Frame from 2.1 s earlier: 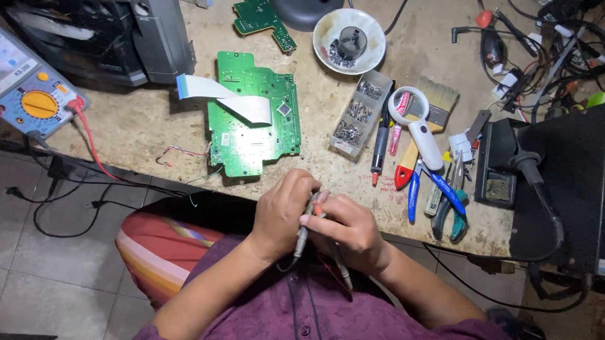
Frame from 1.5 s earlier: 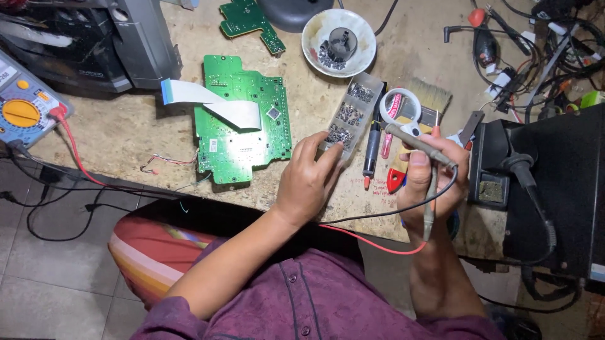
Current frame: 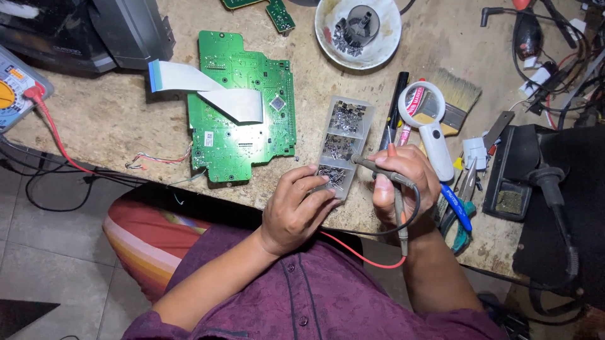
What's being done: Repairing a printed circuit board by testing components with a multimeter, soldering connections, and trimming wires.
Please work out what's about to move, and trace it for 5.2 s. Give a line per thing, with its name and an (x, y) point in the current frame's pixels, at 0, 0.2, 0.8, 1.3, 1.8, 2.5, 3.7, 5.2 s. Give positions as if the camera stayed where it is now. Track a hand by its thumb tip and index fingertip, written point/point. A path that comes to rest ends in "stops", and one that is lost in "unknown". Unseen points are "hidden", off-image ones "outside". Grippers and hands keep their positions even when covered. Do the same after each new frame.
black-lead multimeter probe: (386, 172) (387, 170) (387, 170) (385, 166) (388, 168) (396, 159) (425, 160) (377, 217)
red-lead multimeter probe: (399, 198) (400, 196) (400, 198) (400, 196) (402, 197) (414, 189) (437, 194) (381, 247)
left hand: (337, 197)/(333, 191) (336, 197)/(333, 191) (336, 197)/(331, 191) (336, 198)/(332, 191) (338, 198)/(333, 189) (334, 168)/(333, 160) (342, 135)/(343, 134) (307, 188)/(312, 188)
right hand: (377, 178)/(376, 162) (383, 175)/(381, 161) (383, 176)/(383, 164) (381, 168)/(378, 158) (385, 170)/(382, 160) (400, 164)/(400, 153) (431, 164)/(429, 154) (358, 217)/(368, 214)

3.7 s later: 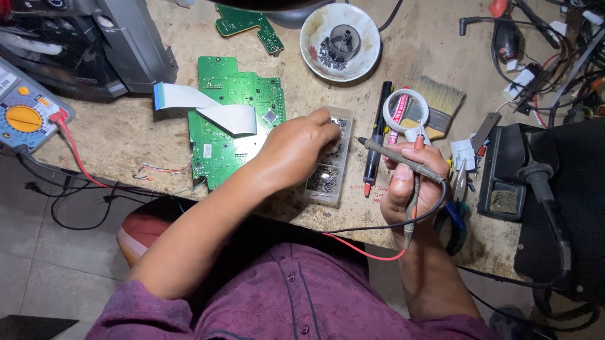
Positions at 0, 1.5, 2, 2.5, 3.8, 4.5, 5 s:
black-lead multimeter probe: (401, 160) (372, 210) (292, 234) (276, 237) (299, 233) (300, 230) (307, 229)
red-lead multimeter probe: (414, 192) (385, 232) (342, 259) (359, 228) (359, 220) stops
left hand: (328, 142)/(329, 141) (299, 193)/(304, 194) (299, 250)/(285, 207) (292, 225)/(283, 214) (304, 216)/(295, 202) (305, 215)/(296, 199) (310, 215)/(302, 205)
right hand: (405, 163)/(405, 155) (347, 220)/(356, 215) (298, 258)/(296, 256) (313, 218)/(317, 207) (308, 220)/(311, 213) (309, 218)/(312, 213) (311, 215)/(316, 210)

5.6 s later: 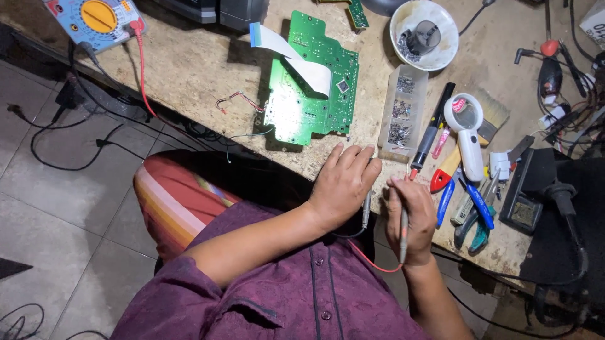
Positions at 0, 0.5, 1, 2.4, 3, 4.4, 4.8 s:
black-lead multimeter probe: (367, 206) (431, 192) (460, 175) stops
red-lead multimeter probe: (404, 227) (424, 228) (441, 206) stops
black and yellow desoldering pump: (432, 128) (432, 128) (447, 107) (197, 129) (92, 121) (240, 118) (241, 122)
soldering iron: (564, 202) (564, 202) (564, 202) (484, 196) (374, 154) (369, 155) (366, 156)
left hand: (374, 173)/(376, 162) (377, 167)/(377, 152) (453, 136)/(448, 137) (225, 149)/(224, 122) (79, 121)/(127, 128) (259, 121)/(253, 106) (261, 123)/(258, 110)
right hand: (392, 189)/(391, 179) (420, 204)/(424, 203) (505, 198)/(513, 177) (489, 219)/(507, 205) (398, 156)/(387, 155) (393, 155)/(384, 154) (390, 156)/(382, 153)

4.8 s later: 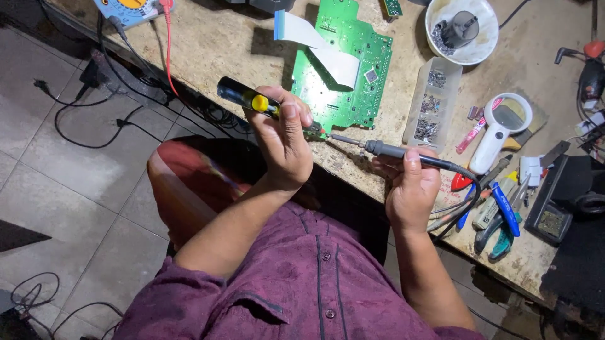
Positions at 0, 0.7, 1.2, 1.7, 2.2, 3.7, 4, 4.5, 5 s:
black and yellow desoldering pump: (268, 106) (271, 110) (263, 115) (251, 125) (261, 118) (257, 116) (263, 117) (264, 126) (253, 113)
left hand: (289, 107)/(286, 93) (292, 113)/(291, 103) (287, 116)/(286, 113) (231, 118)/(262, 127) (277, 118)/(279, 109) (273, 117)/(269, 101) (278, 118)/(276, 104) (265, 130)/(284, 135) (253, 115)/(276, 114)

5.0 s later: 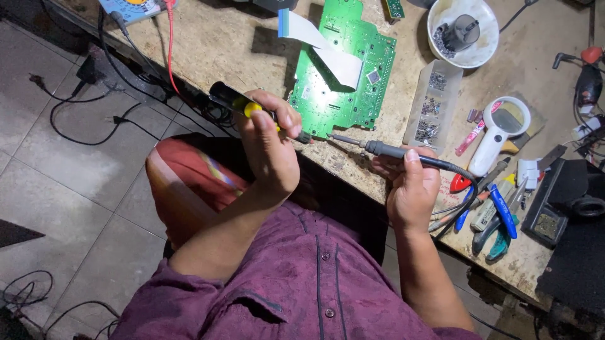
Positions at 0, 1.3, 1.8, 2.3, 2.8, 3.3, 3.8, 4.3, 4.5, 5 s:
large circuit board with ribbon cable: (342, 70) (342, 70) (342, 70) (342, 70) (342, 70) (342, 70) (338, 76) (350, 82) (355, 79) (356, 79)
black and yellow desoldering pump: (257, 112) (459, 130) (467, 102) (466, 134) stops
soldering iron: (389, 150) (600, 234) outside (600, 223) stops
teal-handled needle-nose pliers: (496, 225) (496, 225) (496, 225) (496, 225) (496, 225) (500, 225) (548, 230) (418, 224) (353, 207) (359, 188)
left hand: (259, 114)/(282, 113) (447, 168)/(469, 103) (468, 116)/(488, 97) (427, 136)/(444, 122) (288, 145)/(282, 113) (306, 139)/(295, 103) (300, 141)/(310, 142) (341, 146)/(348, 138) (351, 142)/(351, 134) (348, 139)/(351, 130)
right hand: (412, 153)/(405, 147) outside (600, 262)/outside (533, 245)/(582, 246) (556, 224)/(565, 214) (505, 243)/(524, 227) (541, 253)/(573, 235) (409, 247)/(388, 225) (364, 213)/(359, 234) (372, 192)/(367, 211)

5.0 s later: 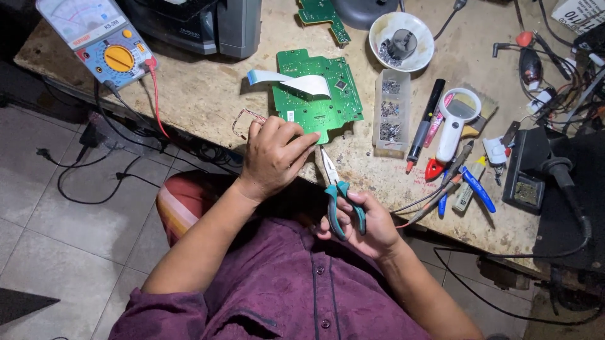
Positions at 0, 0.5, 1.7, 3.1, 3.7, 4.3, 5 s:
large circuit board with ribbon cable: (316, 95) (317, 95) (318, 94) (307, 90) (308, 90) (310, 78) (382, 45)
teal-handled needle-nose pliers: (337, 189) (338, 184) (336, 191) (464, 188) stops
tiny black tactile switch: hidden hidden hidden hidden (294, 169) (298, 151) (391, 85)
left hand: (314, 146)/(316, 137) (318, 148)/(319, 142) (321, 148)/(323, 138) (367, 150)/(360, 159) (293, 169)/(293, 167) (295, 154)/(295, 151) (383, 84)/(388, 78)
right hand: (351, 191)/(350, 209) (351, 188)/(348, 208) (351, 195)/(347, 211) (453, 202)/(471, 200) (324, 151)/(321, 137) (325, 122)/(323, 121) (399, 94)/(400, 91)

